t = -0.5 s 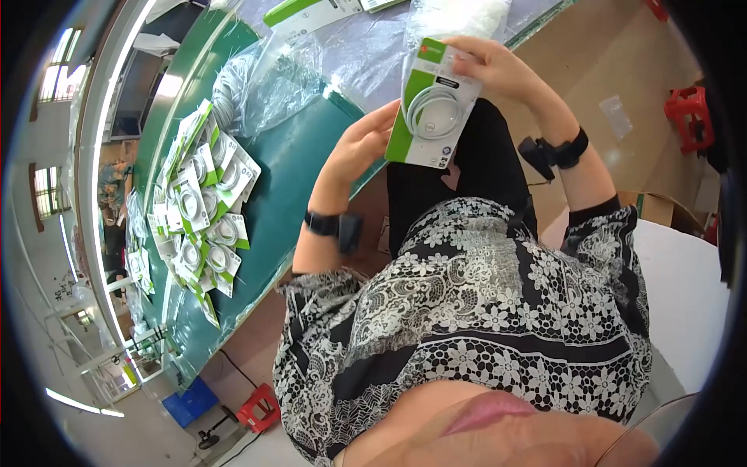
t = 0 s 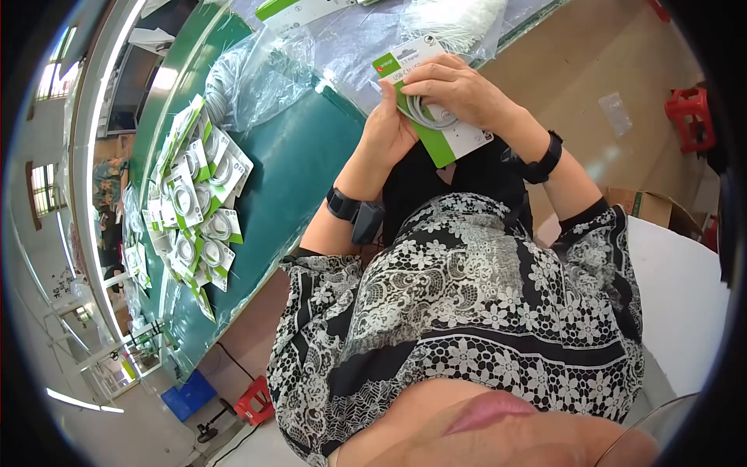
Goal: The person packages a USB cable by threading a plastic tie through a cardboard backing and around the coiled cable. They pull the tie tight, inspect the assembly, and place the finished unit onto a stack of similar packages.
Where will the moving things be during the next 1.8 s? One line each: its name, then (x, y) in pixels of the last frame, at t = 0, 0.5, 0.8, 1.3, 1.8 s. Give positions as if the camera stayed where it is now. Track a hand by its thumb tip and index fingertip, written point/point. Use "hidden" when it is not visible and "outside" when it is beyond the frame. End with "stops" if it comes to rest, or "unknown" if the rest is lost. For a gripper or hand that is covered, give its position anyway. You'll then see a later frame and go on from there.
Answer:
green and white card with coiled USB cable: (433, 103) (443, 120) (435, 100) (412, 94) (419, 99)
left hand: (380, 78)/(423, 71) (398, 92)/(431, 89) (398, 90)/(424, 79) (393, 93)/(405, 76) (415, 110)/(416, 93)
right hand: (429, 98)/(408, 87) (435, 118)/(431, 111) (426, 109)/(432, 90) (443, 120)/(437, 102) (435, 120)/(432, 109)

